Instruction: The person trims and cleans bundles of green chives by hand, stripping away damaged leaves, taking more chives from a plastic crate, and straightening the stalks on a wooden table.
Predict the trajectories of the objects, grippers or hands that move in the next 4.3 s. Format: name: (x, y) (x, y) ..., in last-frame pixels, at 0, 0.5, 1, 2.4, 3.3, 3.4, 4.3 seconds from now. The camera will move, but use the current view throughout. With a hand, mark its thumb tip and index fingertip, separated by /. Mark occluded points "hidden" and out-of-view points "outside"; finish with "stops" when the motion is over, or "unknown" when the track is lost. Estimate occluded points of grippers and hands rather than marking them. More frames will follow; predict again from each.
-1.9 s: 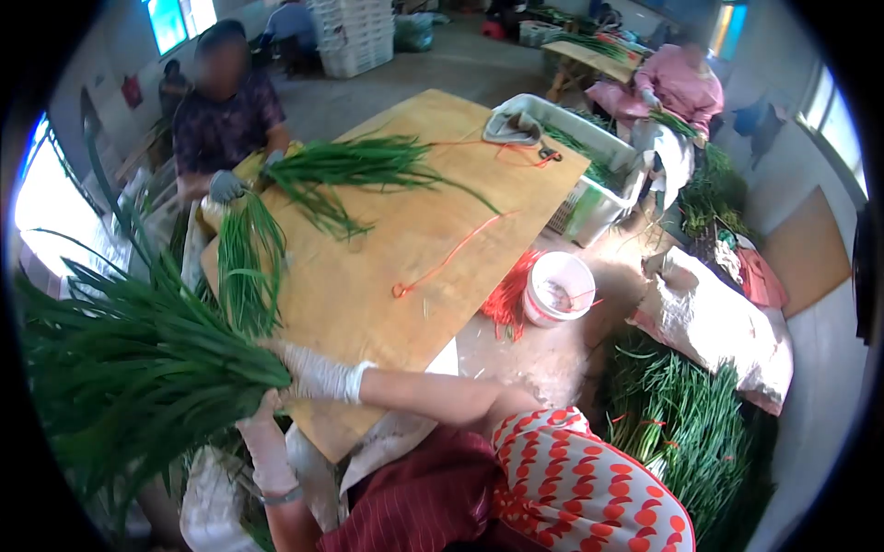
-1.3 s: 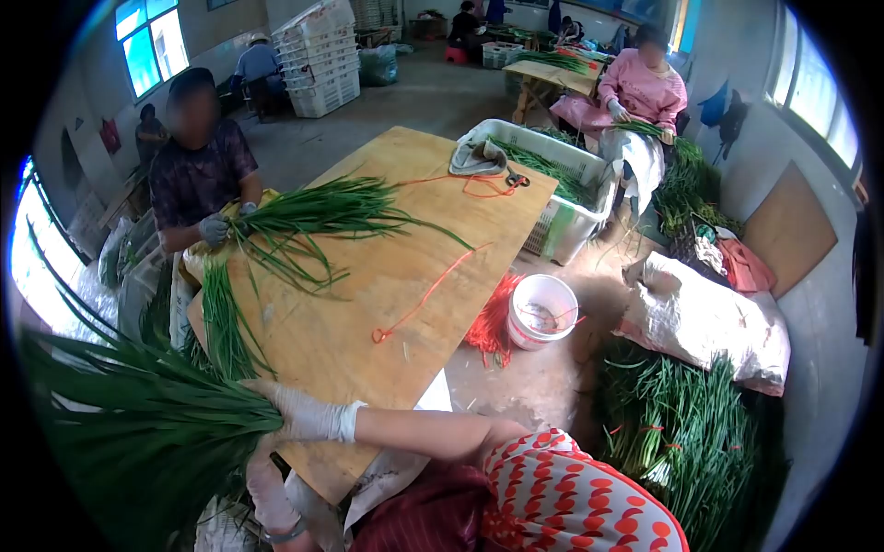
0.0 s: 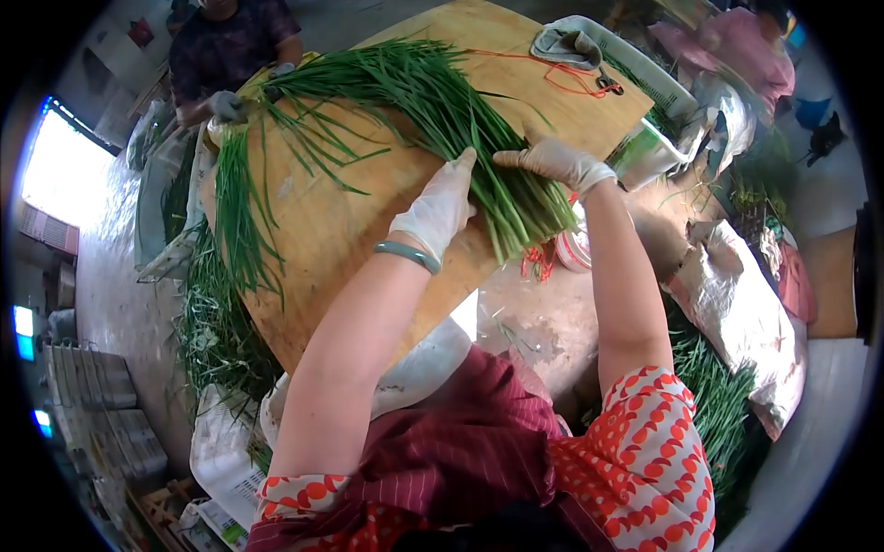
bunch of cleaned green chives: (463, 127) (457, 134) (454, 125) (199, 375) stops
left hand: (481, 165)/(470, 162) (461, 217)/(454, 192) (479, 216)/(468, 173) (390, 262)/(372, 217) (324, 523)/(317, 524) (331, 524)/(324, 526) (257, 440)/(256, 454)
right hand: (493, 168)/(516, 131) (513, 203)/(509, 122) (510, 209)/(518, 126) (457, 207)/(466, 146) (204, 352)/(194, 332) (207, 414)/(196, 398) (247, 426)/(227, 424)

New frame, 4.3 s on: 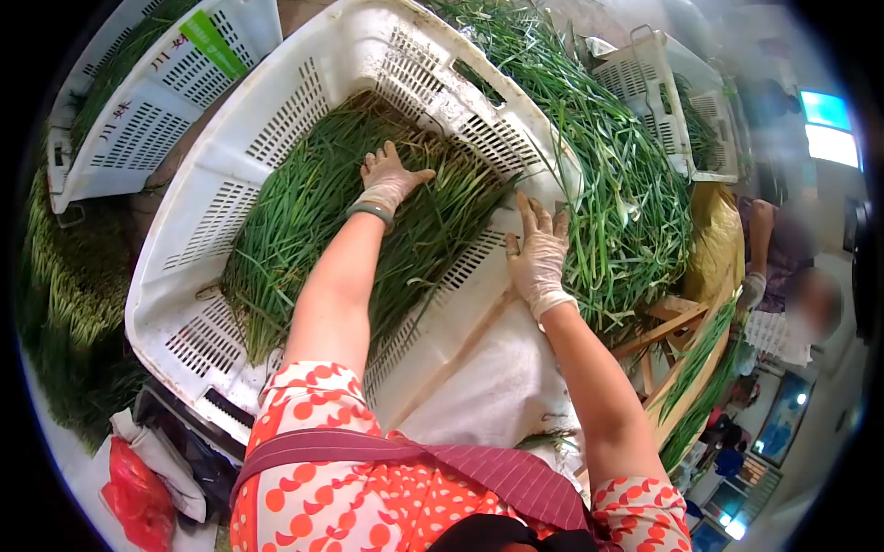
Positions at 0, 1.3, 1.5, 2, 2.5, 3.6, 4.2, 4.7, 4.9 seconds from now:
bunch of chives with dirty stalk ends: hidden (427, 233) (439, 254) (436, 251) (430, 232) (422, 230) (421, 266) (420, 247) (445, 249)
left hand: (430, 174)/(386, 142) (461, 199)/(459, 181) (492, 232)/(464, 191) (480, 229)/(462, 201) (457, 201)/(457, 186) (446, 232)/(434, 170) (473, 233)/(450, 191) (443, 222)/(437, 196) (416, 223)/(415, 182)
right hand: (513, 238)/(525, 196) (493, 174)/(495, 169) (513, 171)/(511, 157) (528, 177)/(526, 162) (514, 193)/(513, 187) (512, 149)/(458, 140) (441, 204)/(452, 161) (418, 254)/(428, 181) (442, 205)/(448, 185)

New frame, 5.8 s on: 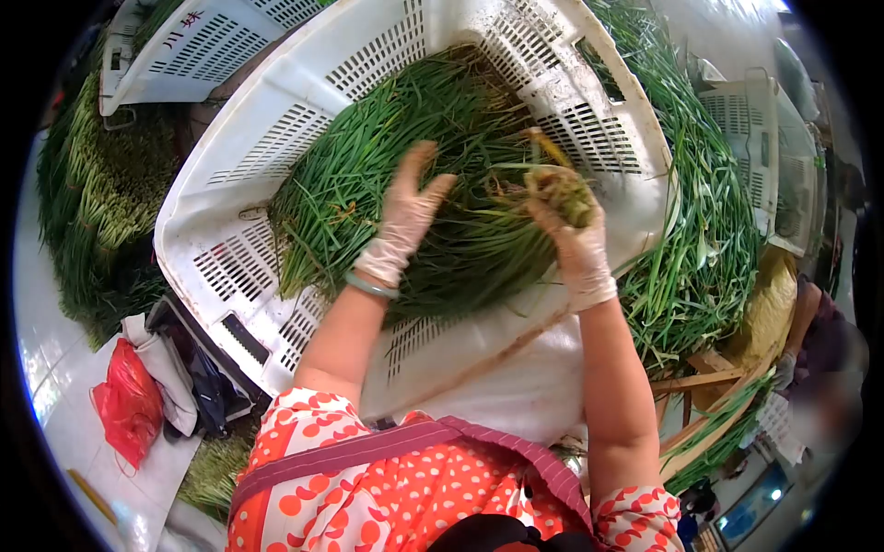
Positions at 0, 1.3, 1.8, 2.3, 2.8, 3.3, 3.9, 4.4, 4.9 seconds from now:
bunch of chives with dirty stalk ends: (497, 248) (708, 214) (758, 362) (716, 471) (687, 479) (694, 445) hidden outside outside
left hand: (453, 179)/(422, 148) (395, 312)/(377, 242) (426, 278)/(407, 206) (663, 529)/(662, 518) (696, 481)/(696, 466) (702, 423)/(705, 436) outside outside unknown
right hand: (530, 209)/(543, 174) (847, 299)/(846, 264) (778, 480)/(782, 468) (693, 533)/(698, 523) (644, 545)/(655, 527) (692, 468)/(691, 441) outside outside outside

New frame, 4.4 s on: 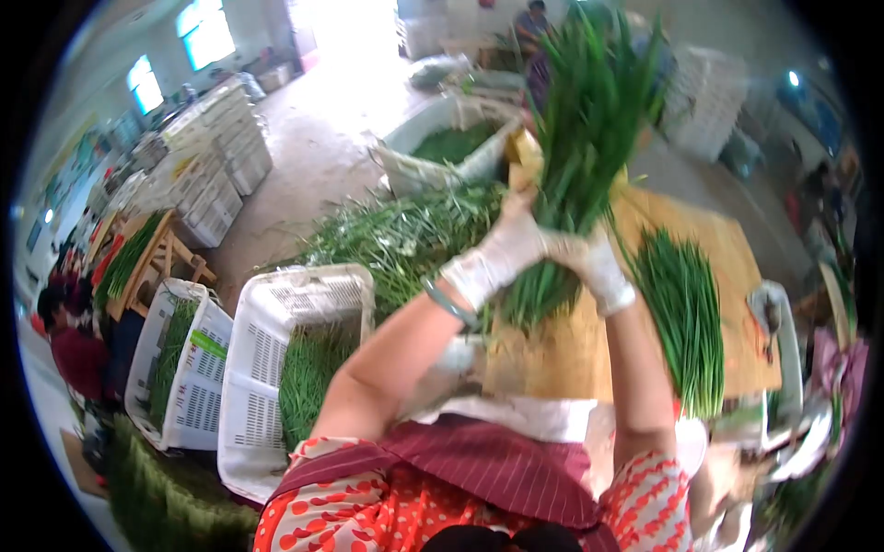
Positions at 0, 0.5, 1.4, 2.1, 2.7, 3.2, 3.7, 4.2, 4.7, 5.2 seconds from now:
bunch of chives with dirty stalk ends: (577, 172) (607, 196) (514, 195) (356, 181) (312, 201) (317, 215) (328, 212) (306, 238) (303, 245) (294, 254)
left hand: (589, 247)/(565, 174) (646, 180)/(643, 155) (521, 107)/(521, 109) (254, 105)/(266, 100) (210, 139)/(214, 131) (202, 166)/(203, 161) (227, 195)/(236, 178) (199, 231)/(208, 214) (196, 234)/(207, 214) (188, 240)/(200, 225)
right hand: (548, 243)/(556, 197) (581, 225)/(607, 156) (524, 305)/(541, 282) (568, 281)/(562, 282) (435, 209)/(427, 206) (416, 240)/(419, 223) (426, 177)/(425, 182) (450, 181)/(440, 181) (379, 189)/(377, 194) (394, 207)/(392, 219)

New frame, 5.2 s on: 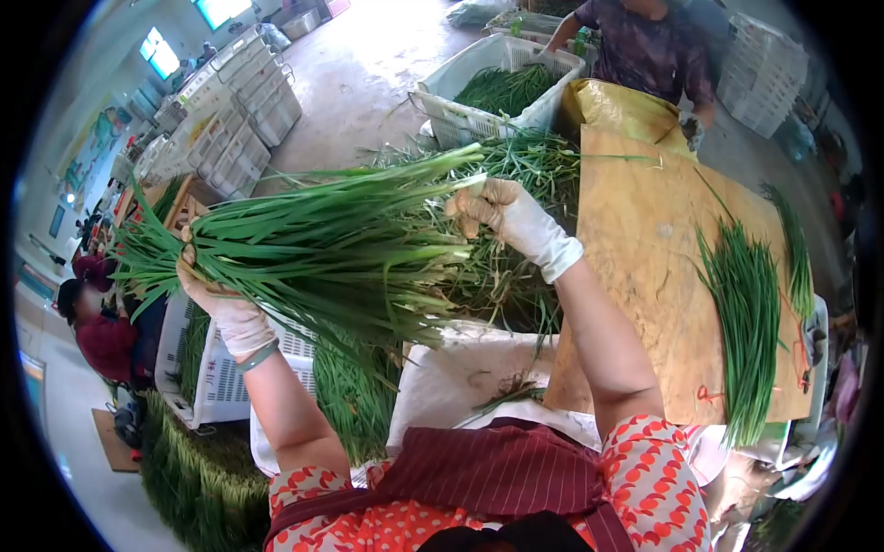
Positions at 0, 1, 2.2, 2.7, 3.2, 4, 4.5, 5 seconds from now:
bunch of chives with dirty stalk ends: (320, 251) (300, 267) (292, 290) (294, 290) (286, 301) (291, 296) (320, 262) (362, 247)
left hand: (180, 255)/(193, 233) (157, 287)/(164, 254) (163, 298)/(168, 284) (160, 298)/(164, 276) (153, 313)/(153, 289) (156, 306)/(155, 285) (174, 249)/(188, 242) (227, 205)/(242, 173)
right hand: (459, 199)/(454, 211) (435, 205)/(417, 184) (449, 234)/(437, 219) (480, 191)/(465, 193) (419, 265)/(399, 230) (432, 246)/(421, 196) (516, 168)/(481, 174) (538, 231)/(509, 210)

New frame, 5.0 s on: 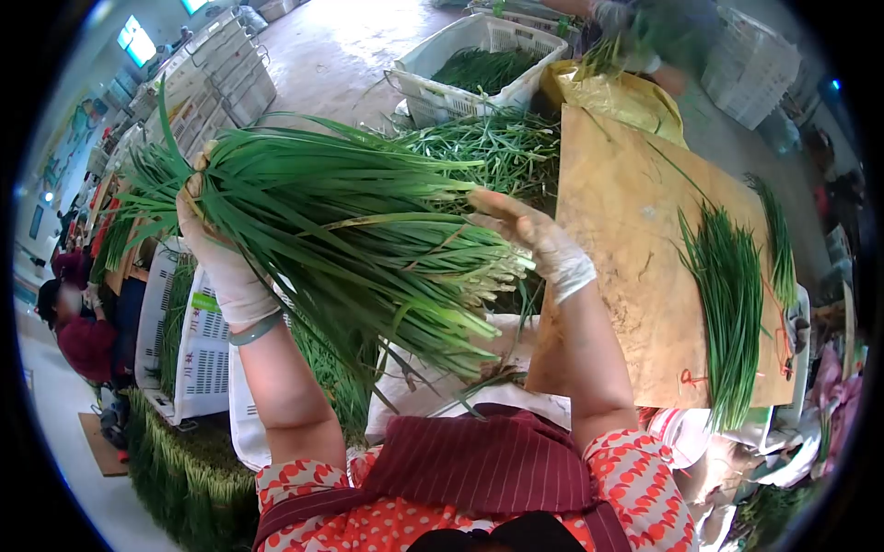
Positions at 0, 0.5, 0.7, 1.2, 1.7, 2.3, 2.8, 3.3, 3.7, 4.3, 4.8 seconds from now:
bunch of chives with dirty stalk ends: (331, 228) (330, 227) (330, 228) (310, 220) (318, 215) (313, 205) (315, 201) (317, 206) (310, 213) (294, 219) (290, 230)
left hand: (190, 188)/(206, 153) (185, 178)/(204, 143) (185, 182)/(203, 146) (168, 184)/(178, 162) (165, 196)/(176, 152) (174, 190)/(194, 143) (174, 183)/(187, 148) (179, 189)/(184, 157) (174, 197)/(182, 170) (158, 212)/(164, 184) (165, 220)/(171, 194)
right hand: (518, 208)/(487, 187) (439, 212)/(438, 181) (455, 201)/(453, 183) (485, 209)/(471, 214) (578, 190)/(574, 184) (467, 197)/(462, 183) (471, 195)/(458, 186) (452, 195)/(444, 181) (456, 195)/(444, 209) (411, 179)/(409, 133) (528, 165)/(531, 148)

